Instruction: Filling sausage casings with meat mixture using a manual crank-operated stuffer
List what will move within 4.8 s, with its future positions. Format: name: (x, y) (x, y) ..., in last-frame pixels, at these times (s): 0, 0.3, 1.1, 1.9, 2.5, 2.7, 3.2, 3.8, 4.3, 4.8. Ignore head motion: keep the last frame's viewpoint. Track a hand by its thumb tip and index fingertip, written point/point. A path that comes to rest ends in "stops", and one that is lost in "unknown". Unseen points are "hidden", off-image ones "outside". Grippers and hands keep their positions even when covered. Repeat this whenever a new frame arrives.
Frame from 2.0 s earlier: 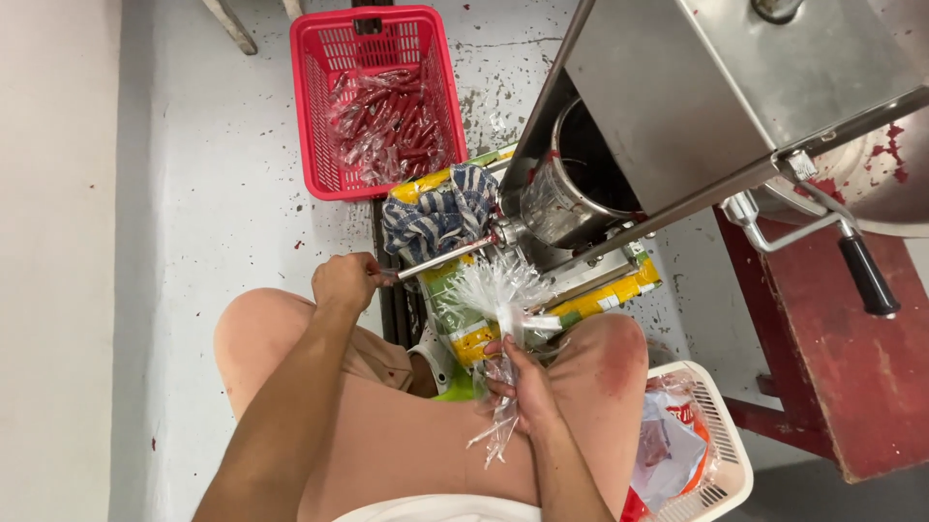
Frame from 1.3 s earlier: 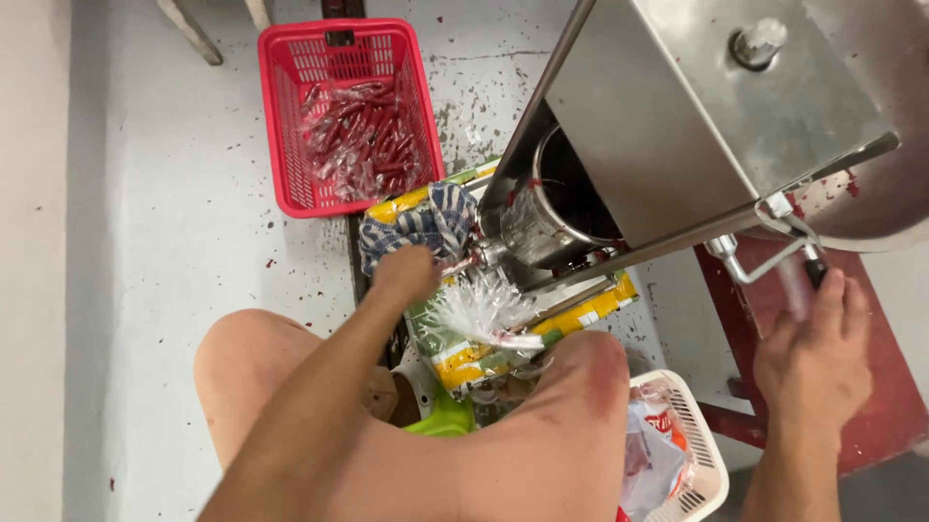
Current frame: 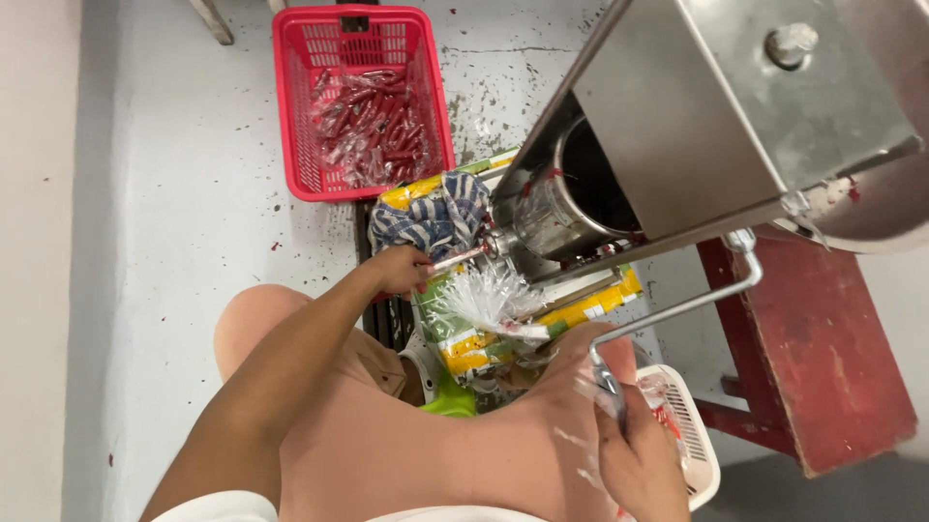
metal crank with black grip: (639, 322) (658, 305) (668, 294) stops
bunch of clear plastic casings: (598, 413) (629, 387) (488, 415) (457, 407) stops
clear plastic sausage casing: (433, 268) (402, 279) hidden hidden hidden hidden hidden hidden hidden hidden
clear plastic sausage casing: hidden hidden hidden (408, 311) (360, 290) stops
left hand: (436, 269)/(430, 279) (396, 293)/(400, 297) (493, 348)/(512, 344) (407, 278)/(413, 281) (372, 285)/(357, 282) (375, 290)/(366, 285) (366, 292)/(367, 285) (369, 294)/(368, 280) (371, 292)/(368, 277) (368, 291)/(366, 272)
right hand: (604, 399)/(608, 386) (645, 394)/(649, 357) (495, 359)/(468, 390) (446, 396)/(441, 430) (432, 396)/(450, 423) (431, 396)/(453, 422) stops

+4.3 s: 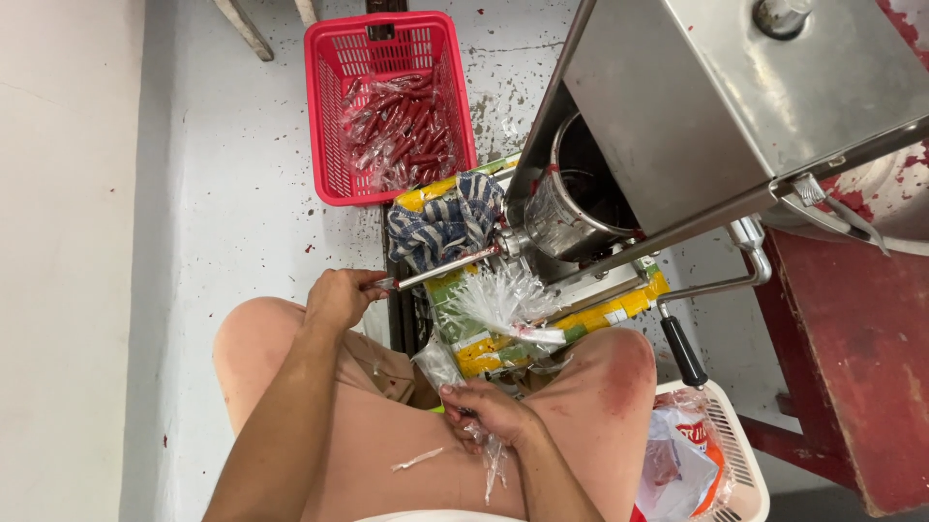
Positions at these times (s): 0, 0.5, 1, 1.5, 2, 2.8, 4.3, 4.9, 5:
metal crank with black grip: (681, 293) (681, 293) (681, 293) (681, 293) (683, 292) (724, 394) (670, 292) stops
bunch of clear plastic casings: (459, 403) (458, 404) (459, 404) (463, 402) (669, 364) outside (463, 443) (470, 455) (465, 457)
clear plastic sausage casing: (379, 290) (379, 290) (390, 288) (454, 265) (482, 252) (447, 270) hidden hidden hidden
left hand: (385, 291)/(383, 276) (383, 290)/(382, 271) (391, 294)/(396, 278) (453, 279)/(445, 273) (470, 265)/(459, 277) (468, 268)/(459, 276) (449, 387)/(486, 375) (402, 292)/(395, 276) (394, 293)/(389, 278)
right hand: (440, 391)/(460, 419) (439, 391)/(461, 419) (439, 391)/(461, 418) (440, 390)/(459, 415) (672, 371)/(684, 362) outside (459, 422)/(439, 443) (452, 416)/(435, 444) (450, 413)/(434, 443)

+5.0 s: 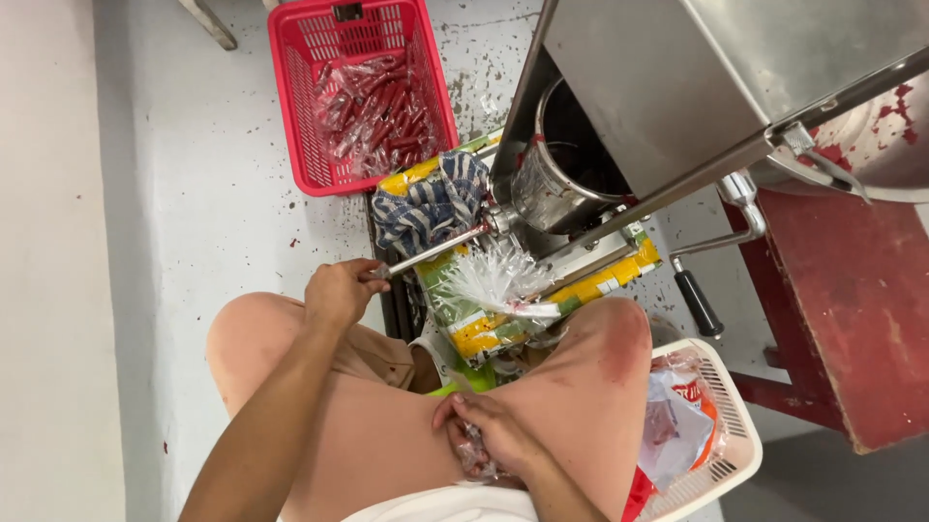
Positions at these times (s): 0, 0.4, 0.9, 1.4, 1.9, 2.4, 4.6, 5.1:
clear plastic sausage casing: (376, 274) (365, 286) (376, 279) (382, 275) (392, 273) (379, 276) (435, 247) (407, 266)
left hand: (386, 279)/(379, 265) (366, 285)/(369, 266) (370, 289)/(371, 263) (383, 282)/(379, 259) (395, 283)/(388, 252) (367, 280)/(372, 253) (463, 244)/(450, 258) (445, 255)/(427, 271)

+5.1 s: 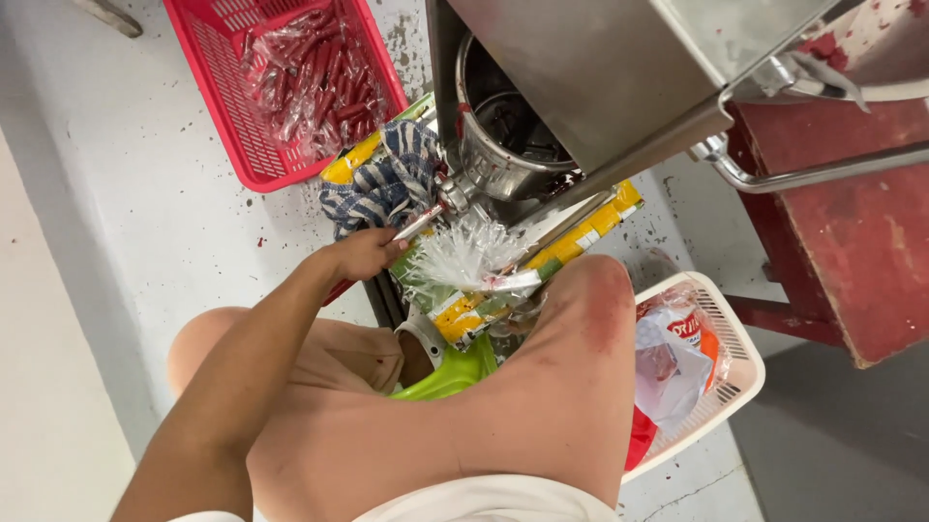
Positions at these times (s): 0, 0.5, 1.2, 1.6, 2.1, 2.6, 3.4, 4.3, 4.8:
metal crank with black grip: hidden (879, 235) (612, 252) stops
bunch of clear plastic casings: hidden (924, 299) (542, 416) (474, 415) (489, 424) (491, 417) (489, 415) stops
clear plastic sausage casing: hidden hidden hidden hidden (347, 294) (343, 299) (340, 285) (371, 262) (359, 274)
left hand: (408, 242)/(394, 262) (383, 263)/(372, 271) (463, 278)/(479, 305) (479, 362)/(500, 358) (359, 297)/(349, 290) (352, 294)/(340, 283) (345, 294)/(340, 278) (386, 270)/(378, 256) (358, 280)/(359, 268)

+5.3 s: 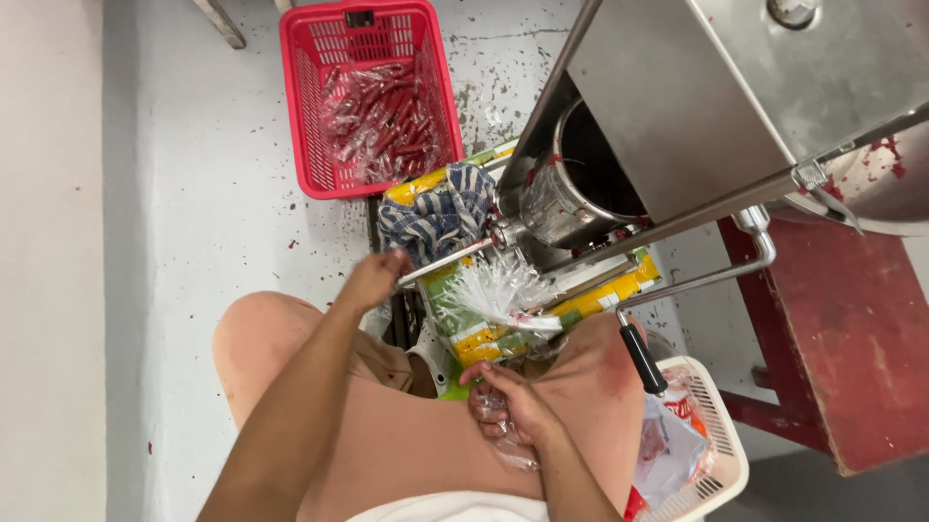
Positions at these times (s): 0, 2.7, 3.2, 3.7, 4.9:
metal crank with black grip: (649, 296) (911, 198) outside stops
bunch of clear plastic casings: (502, 426) hidden (662, 396) hidden hidden
clear plastic sausage casing: (411, 276) (424, 266) (311, 211) hidden hidden
clear plastic sausage casing: hidden hidden hidden (509, 341) (411, 295)
left hand: (403, 252)/(407, 268) (443, 264)/(431, 275) (356, 169)/(347, 172) (488, 352)/(494, 332) (407, 290)/(408, 282)
right hand: (480, 363)/(465, 381) outside (697, 384)/(701, 346) (506, 351)/(545, 289) (505, 330)/(499, 328)

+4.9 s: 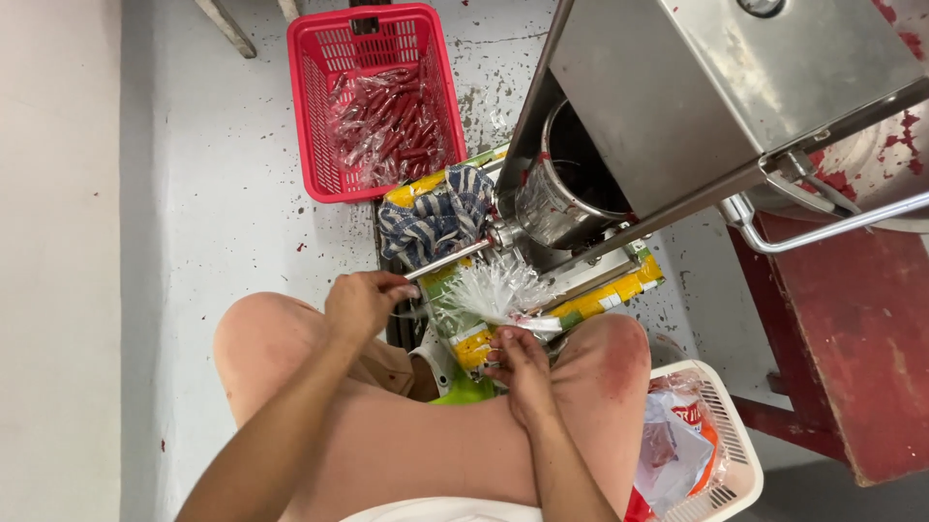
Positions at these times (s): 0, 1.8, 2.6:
metal crank with black grip: (871, 218) (871, 218) (763, 254)
clear plastic sausage casing: (409, 297) (462, 250) (444, 257)
left hand: (405, 292)/(406, 284) (455, 260)/(439, 273) (449, 259)/(446, 265)

